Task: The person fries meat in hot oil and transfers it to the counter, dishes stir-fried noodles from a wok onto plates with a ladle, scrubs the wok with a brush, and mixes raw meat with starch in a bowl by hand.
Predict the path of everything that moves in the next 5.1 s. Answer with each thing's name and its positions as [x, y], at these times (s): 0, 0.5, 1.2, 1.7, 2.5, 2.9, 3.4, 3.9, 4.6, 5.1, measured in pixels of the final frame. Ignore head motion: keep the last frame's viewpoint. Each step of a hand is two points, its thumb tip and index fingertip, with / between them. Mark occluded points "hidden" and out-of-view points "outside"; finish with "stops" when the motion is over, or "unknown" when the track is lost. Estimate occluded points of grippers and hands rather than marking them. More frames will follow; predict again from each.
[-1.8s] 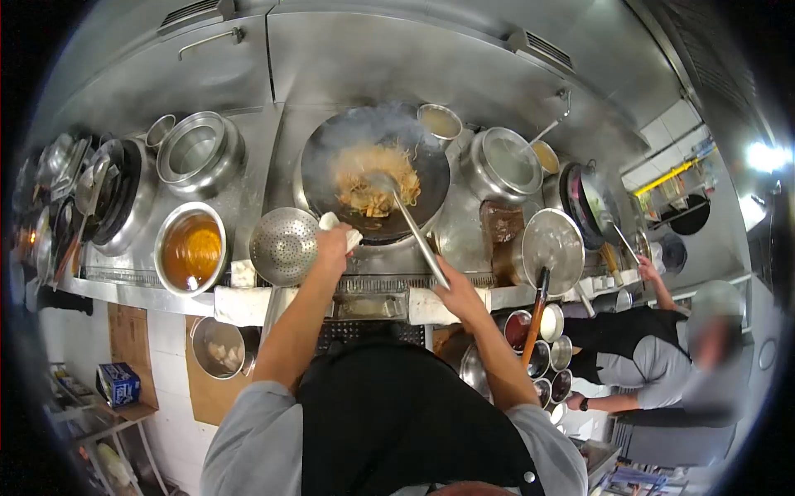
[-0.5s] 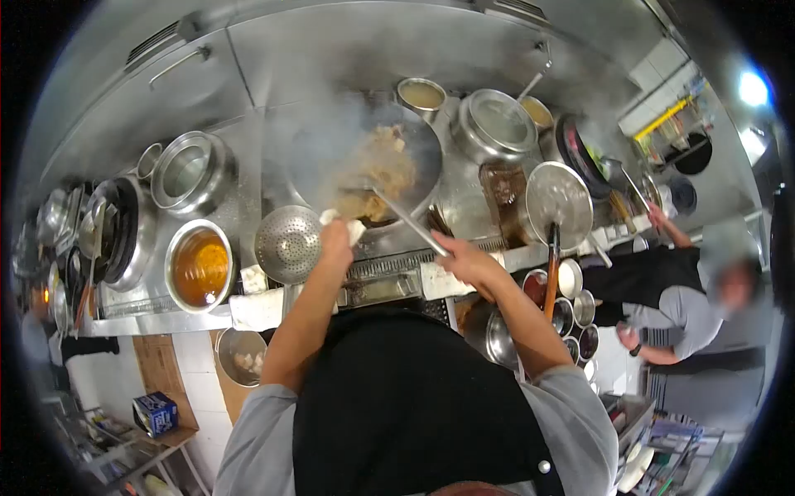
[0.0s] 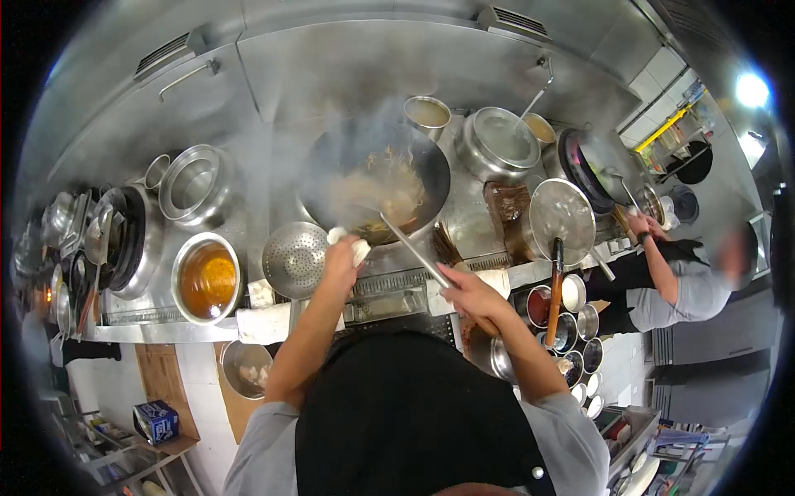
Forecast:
large black wok: [375, 181] [371, 177] [369, 171] [369, 171] [368, 185] [369, 180] [384, 196] [378, 181] [369, 283] [443, 435]
long steel ladle with wooden grip: [420, 257] [414, 252] [435, 199] [407, 206] [416, 224] [416, 250] [443, 229] [478, 229] [433, 343] [415, 495]
folded white cloth: [349, 243] [348, 244] [344, 272] [327, 308] [342, 259] [347, 242] [360, 259] [355, 245] [313, 367] [350, 432]
stir-fried noodles: [379, 192] [374, 191] [364, 175] [364, 176] [375, 168] [360, 192] [378, 206] [377, 189] [372, 253] [441, 441]
left hand: [356, 234]/[356, 235] [354, 235]/[354, 235] [348, 258]/[350, 257] [329, 293]/[339, 297] [346, 251]/[348, 250] [355, 232]/[357, 235] [366, 246]/[368, 250] [360, 239]/[361, 240] [323, 360]/[323, 346] [358, 438]/[360, 433]
right hand: [443, 299]/[439, 272] [438, 285]/[434, 258] [460, 238]/[458, 213] [426, 255]/[430, 227] [431, 258]/[434, 230] [444, 289]/[439, 262] [470, 286]/[470, 267] [479, 291]/[479, 276] [412, 394]/[432, 366] outside

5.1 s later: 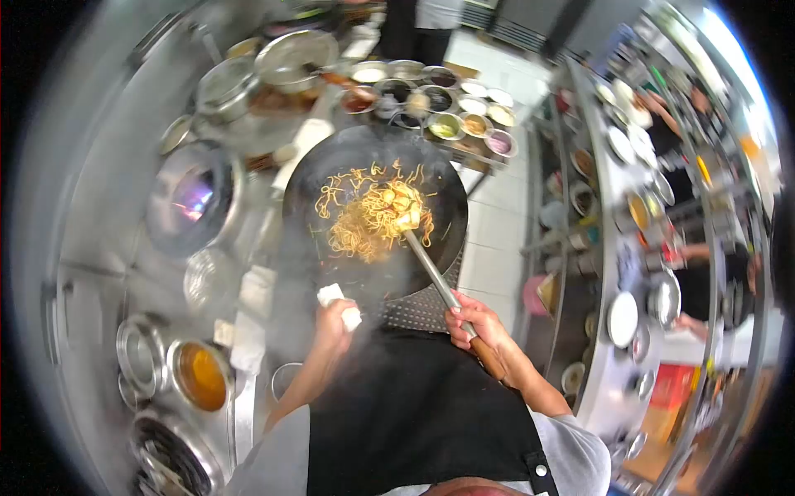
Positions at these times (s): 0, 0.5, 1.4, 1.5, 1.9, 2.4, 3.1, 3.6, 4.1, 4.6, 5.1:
large black wok: [375, 213] [581, 307] [635, 271] [637, 274] [646, 279] stops
long steel ladle with wooden grip: [431, 270] [596, 384] [644, 360] [649, 350] [657, 309] [650, 347] [652, 293] [669, 299] [660, 316] [649, 322] [640, 340]
folded white cloth: [339, 305] [514, 346] [596, 295] [598, 297] [610, 304] [613, 307] [611, 303] [614, 302] stops
stir-fried noodles: [375, 216] [564, 303] [617, 290] [618, 290] [620, 288] [617, 303] [623, 311] [626, 308] [625, 322] stops
left hand: [349, 301]/[346, 296] [523, 345]/[523, 342] [600, 297]/[599, 292] [603, 297]/[601, 294] [615, 304]/[613, 303] [618, 306]/[616, 304] [616, 303]/[615, 300] [619, 300]/[617, 298] stops
right hand: [455, 306]/[442, 288] [595, 405]/[589, 386] [628, 386]/[641, 373] [631, 380]/[646, 368] [650, 338]/[656, 324] [648, 376]/[655, 363] [639, 324]/[642, 309] [660, 326]/[665, 310] [657, 344]/[661, 328] [648, 353]/[652, 338] [642, 371]/[647, 356]

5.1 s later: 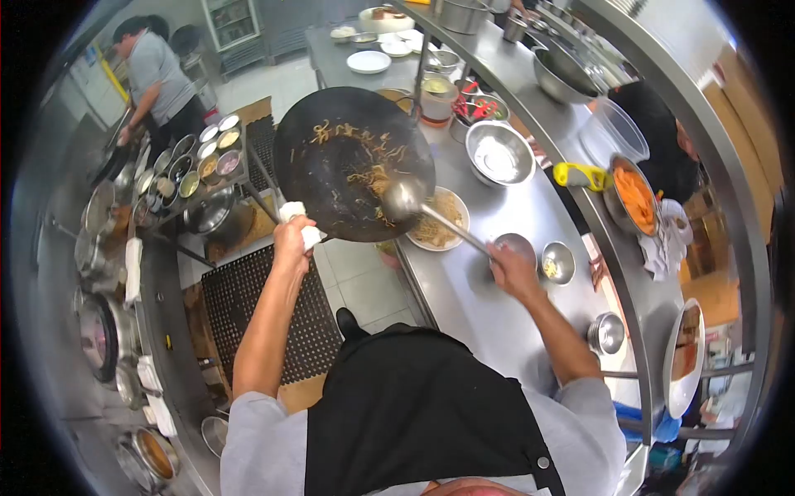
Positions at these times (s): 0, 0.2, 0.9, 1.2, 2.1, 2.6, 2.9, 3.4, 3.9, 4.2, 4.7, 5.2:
large black wok: [354, 164] [360, 163] [360, 158] [360, 152] [347, 145] [324, 184] [305, 239] [276, 286] [270, 274] [201, 282] [115, 338] [93, 337]
long steel ladle with wooden grip: [455, 229] [427, 177] [488, 225] [440, 198] [418, 200] [502, 264] [494, 251] [468, 269] [403, 237] [230, 303] [125, 310] [70, 273]
folded white cloth: [299, 222] [306, 224] [312, 217] [309, 216] [296, 219] [278, 252] [278, 309] [264, 352] [239, 340] [179, 358] [127, 388] [102, 360]
left hand: [310, 215]/[307, 217] [314, 216]/[311, 219] [321, 211]/[316, 209] [318, 208]/[313, 206] [305, 211]/[299, 207] [285, 243]/[282, 245] [283, 299]/[281, 299] [267, 342]/[265, 344] [243, 332]/[242, 333] [181, 351]/[180, 350] [123, 383]/[124, 384] [99, 355]/[101, 359]
right hand: [498, 262]/[488, 239] [456, 219]/[449, 194] [526, 258]/[520, 234] [470, 234]/[465, 211] [456, 237]/[448, 211] [517, 305]/[517, 286] [501, 288]/[503, 269] [466, 304]/[470, 287] [411, 303]/[422, 278] [251, 326]/[267, 327] [140, 315]/[139, 304] [82, 274]/[75, 267]

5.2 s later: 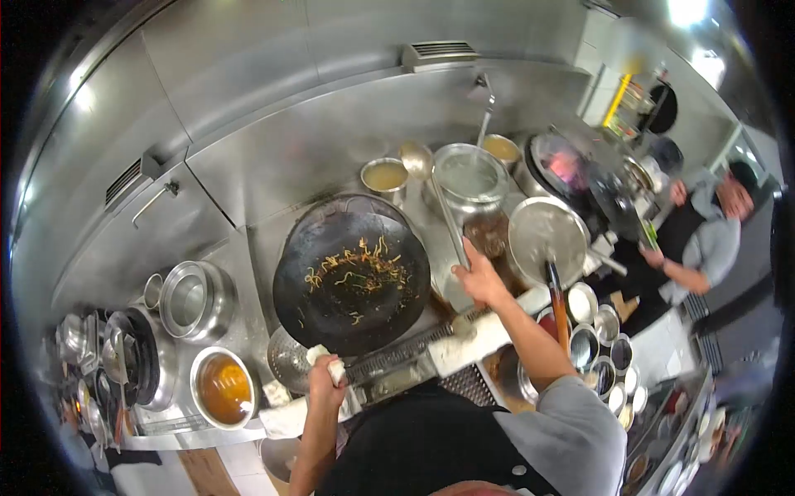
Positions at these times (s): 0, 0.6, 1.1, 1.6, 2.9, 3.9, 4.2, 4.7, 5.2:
large black wok: [352, 280] [346, 258] stops
long steel ladle with wooden grip: [448, 219] [418, 202] [460, 249] [475, 199] [461, 206] [470, 197] [462, 234] [393, 291] [427, 252]
folded white cloth: [327, 362] [331, 326] [335, 395] [333, 354] hidden [355, 443] [358, 344] [352, 396] [316, 431]
left hand: [332, 352]/[328, 356] [334, 314]/[331, 312] [345, 391]/[341, 385] [315, 337]/[335, 341] [376, 473]/[372, 470] [365, 435]/[347, 430] [364, 346]/[352, 334] [365, 402]/[349, 382] [331, 433]/[313, 425]
right hand: [456, 264]/[462, 232] [431, 211]/[435, 212] [474, 305]/[476, 272] [468, 206]/[467, 212] [471, 221]/[464, 217] [471, 198]/[468, 201] [470, 239]/[460, 235] [393, 313]/[397, 316] [425, 303]/[435, 272]

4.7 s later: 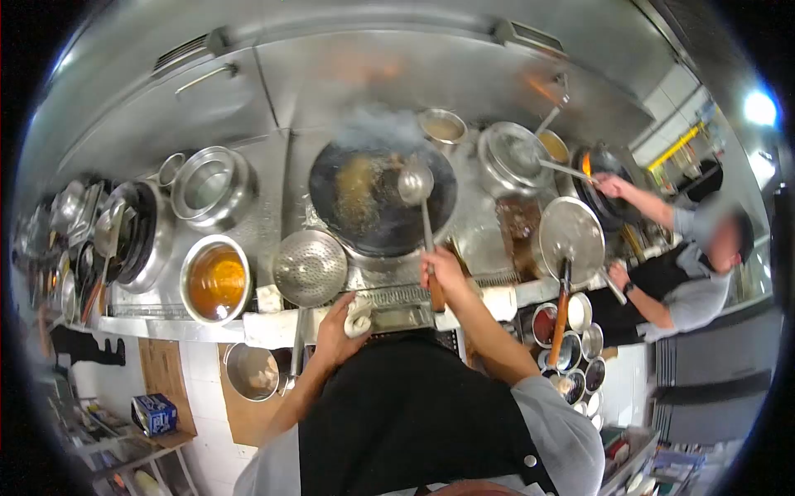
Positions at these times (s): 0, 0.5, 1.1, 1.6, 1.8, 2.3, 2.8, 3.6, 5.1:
long steel ladle with wooden grip: [426, 229] [467, 206] [499, 274] stops
folded white cloth: [358, 317] [302, 346] [353, 302] [311, 333] [302, 355] [298, 353] [355, 247] stops
bamboo wok brush: [458, 258] [458, 258] [464, 260] [440, 197] [355, 187] [340, 183] [371, 195] [364, 159] [416, 180]
left hand: [368, 328]/[359, 302] [317, 353]/[300, 340] [357, 309]/[347, 286] [324, 338]/[307, 325] [314, 356]/[296, 345] [309, 351]/[297, 347] [351, 229]/[354, 240] [356, 241]/[345, 242] [355, 241]/[341, 244]
right hand: [423, 249]/[425, 253] [454, 251]/[471, 226] [465, 277]/[473, 258] [463, 218]/[459, 199] [368, 195]/[370, 187] [344, 204]/[346, 191] [377, 214]/[379, 202] [374, 170]/[379, 168] [443, 189]/[437, 180]

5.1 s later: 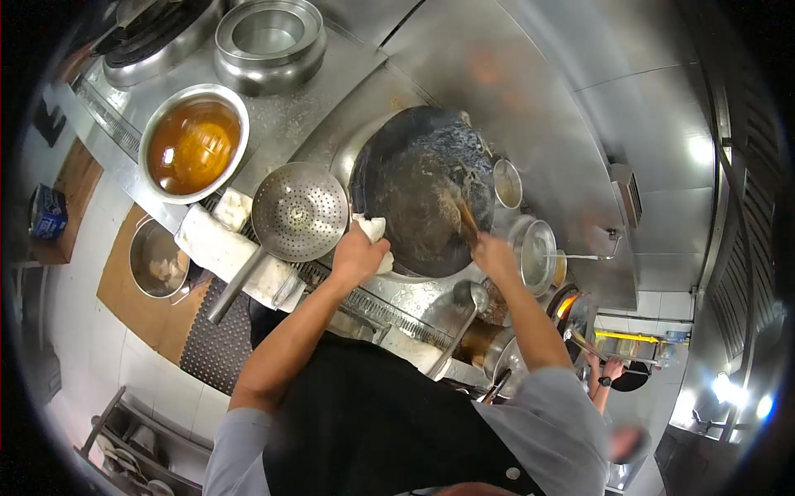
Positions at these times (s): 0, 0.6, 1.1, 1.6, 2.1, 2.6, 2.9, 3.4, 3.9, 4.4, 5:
bamboo wok brush: [468, 223] [478, 239] [458, 236] [484, 203] [431, 161] [455, 153] [431, 250] [477, 197] [463, 224] [482, 186] [475, 270]
left hand: [384, 240]/[362, 225] [383, 240]/[363, 226] [381, 242]/[370, 230] [382, 243]/[375, 239] [386, 248]/[376, 242] [384, 244]/[376, 234] [389, 244]/[387, 240] [384, 245]/[380, 243] [385, 247]/[386, 241] [383, 242]/[382, 234] [386, 216]/[380, 233]
right hand: [480, 248]/[480, 235] [486, 250]/[486, 236] [468, 258]/[469, 248] [482, 224]/[488, 214] [422, 177]/[425, 175] [447, 175]/[452, 170] [436, 269]/[438, 255] [479, 215]/[479, 213] [467, 246]/[467, 239] [480, 214]/[481, 206] [482, 284]/[479, 272]

